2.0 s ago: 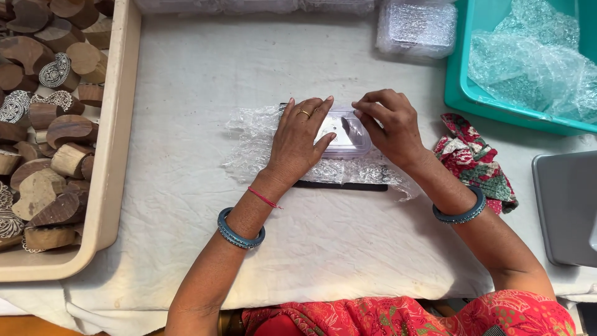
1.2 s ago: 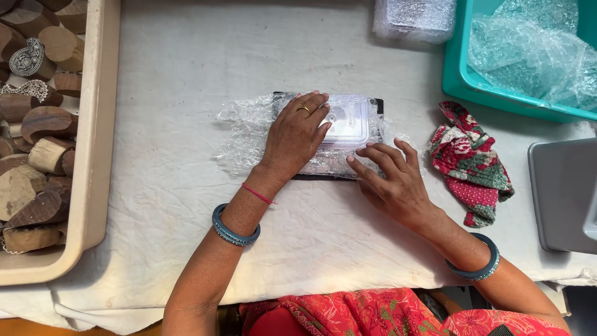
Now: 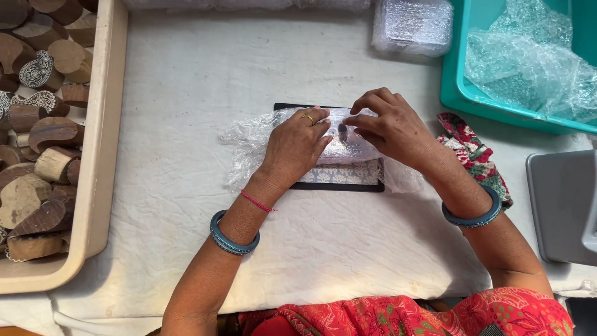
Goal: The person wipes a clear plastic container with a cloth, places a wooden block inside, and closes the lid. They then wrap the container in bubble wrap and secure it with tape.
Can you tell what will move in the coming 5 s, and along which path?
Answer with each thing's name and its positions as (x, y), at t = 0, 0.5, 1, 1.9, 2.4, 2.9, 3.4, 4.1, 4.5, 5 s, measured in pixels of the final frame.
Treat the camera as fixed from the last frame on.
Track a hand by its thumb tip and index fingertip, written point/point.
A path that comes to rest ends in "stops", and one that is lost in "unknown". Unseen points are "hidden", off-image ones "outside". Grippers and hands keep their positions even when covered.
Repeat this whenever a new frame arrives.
left hand: (330, 138)/(326, 125) (333, 138)/(326, 124) (341, 131)/(331, 121) (333, 123)/(336, 114) stops
right hand: (358, 133)/(346, 123) (353, 138)/(346, 128) (352, 130)/(351, 126) (375, 175)/(378, 158) (362, 147)/(351, 129) (372, 127)/(370, 124) (358, 137)/(347, 134) (350, 140)/(350, 137) (347, 170)/(350, 147) (381, 184)/(403, 145)

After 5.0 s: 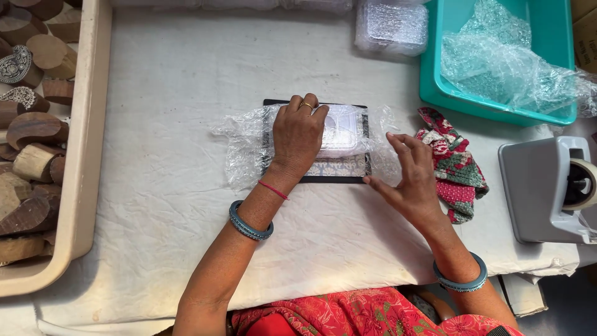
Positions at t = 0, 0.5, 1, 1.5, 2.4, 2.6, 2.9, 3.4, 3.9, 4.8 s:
clear plastic container: (325, 131) (321, 133) (322, 133) (314, 134) (308, 132) (314, 132) (320, 132) stops
bubble wrap sheet: (313, 137) (308, 138) (320, 137) (316, 136) (313, 133) (319, 133) (323, 134) (323, 134) (329, 133) (342, 134)
left hand: (321, 118)/(324, 109) (341, 147)/(324, 110) (328, 132)/(326, 108) (286, 185)/(276, 135) (274, 159)/(272, 125) (246, 130)/(242, 119) (254, 142)/(226, 101) (244, 142)/(225, 120) (261, 108)/(251, 104) (320, 158)/(290, 104)
right hand: (368, 176)/(388, 137) (380, 113)/(381, 102) (334, 145)/(334, 112) (315, 145)/(310, 109) (293, 137)/(283, 113) (292, 139)/(280, 122) (285, 138)/(286, 126) (284, 132)/(279, 118) (285, 129)/(284, 116) (311, 121)/(310, 115)

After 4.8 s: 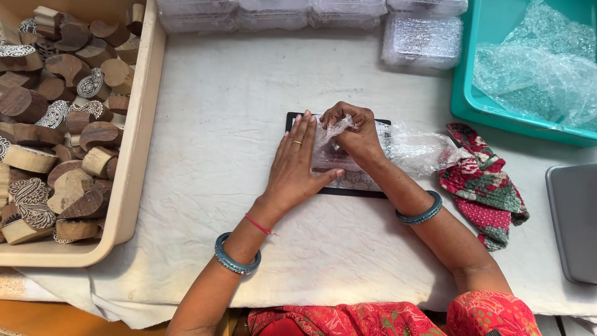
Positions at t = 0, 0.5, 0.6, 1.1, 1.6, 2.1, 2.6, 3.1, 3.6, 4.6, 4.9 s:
bubble wrap sheet: (364, 146) (357, 145) (358, 144) (360, 143) (361, 146) (359, 146) (356, 145) (352, 146) (350, 145) (346, 147) (346, 147)
left hand: (341, 169)/(313, 118) (345, 166)/(322, 118) (345, 166)/(321, 120) (348, 174)/(332, 124) (356, 172)/(343, 132) (351, 161)/(349, 130) (362, 168)/(356, 135) (365, 168)/(353, 138) (366, 165)/(354, 135) (369, 169)/(371, 139) (371, 169)/(372, 139)
right hand: (335, 133)/(333, 128) (363, 140)/(336, 127) (356, 151)/(332, 140) (371, 158)/(355, 151) (359, 168)/(350, 145) (399, 159)/(398, 133) (397, 141)/(401, 132) (378, 161)/(378, 147) (374, 153)/(376, 142) (378, 176)/(378, 156) (375, 161)/(381, 141)

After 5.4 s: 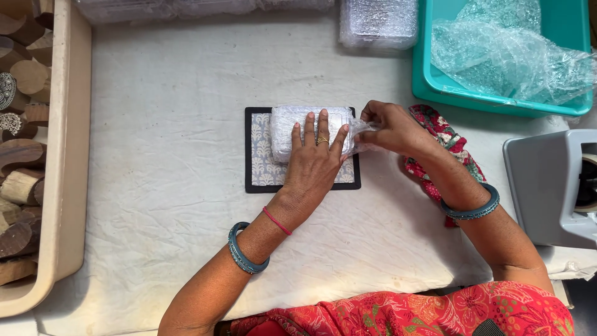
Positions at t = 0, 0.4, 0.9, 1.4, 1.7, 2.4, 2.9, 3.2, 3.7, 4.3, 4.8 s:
left hand: (347, 157)/(347, 124) (342, 156)/(346, 125) (342, 161)/(330, 117) (345, 147)/(320, 97) (317, 132)/(310, 131) (310, 128)/(307, 126) (305, 132)/(301, 130) (305, 134)/(301, 120) (328, 137)/(317, 129) (312, 133)/(305, 130) (304, 131)/(292, 102)
right hand: (358, 140)/(365, 125) (356, 126)/(355, 112) (380, 99)/(361, 107) (339, 142)/(337, 126) (363, 130)/(363, 112) (347, 127)/(343, 119) (343, 125)/(342, 113) (359, 111)/(359, 104) (356, 119)/(358, 115) (341, 154)/(338, 126) (337, 129)/(334, 104)

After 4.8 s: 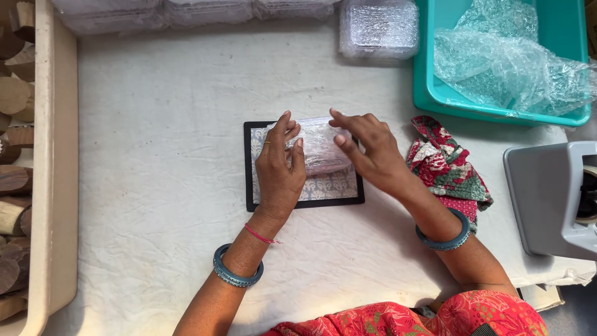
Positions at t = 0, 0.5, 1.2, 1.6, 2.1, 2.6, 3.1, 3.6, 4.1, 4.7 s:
left hand: (300, 141)/(289, 111) (317, 144)/(309, 143) (292, 127)/(294, 134) (298, 145)/(291, 124) (316, 155)/(305, 131) (316, 157)/(308, 133) stops
right hand: (336, 140)/(332, 114) (332, 127)/(332, 122) (350, 126)/(351, 116) (312, 173)/(317, 130) (363, 132)/(361, 109) (337, 123)/(336, 117) (374, 108)/(372, 95) (350, 120)/(348, 116) (341, 124)/(342, 115) (337, 132)/(334, 124)

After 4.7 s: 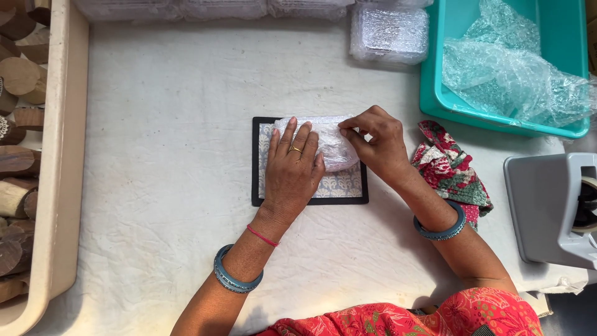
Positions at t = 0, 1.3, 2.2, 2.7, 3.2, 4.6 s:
left hand: (321, 155)/(315, 135) (310, 157)/(309, 129) (320, 161)/(319, 135) (323, 164)/(323, 140) (332, 165)/(327, 129) (335, 168)/(324, 134)
right hand: (344, 131)/(342, 124) (334, 152)/(331, 132) (326, 159)/(321, 118) (332, 169)/(328, 139) (374, 135)/(366, 113) (350, 140)/(343, 111)

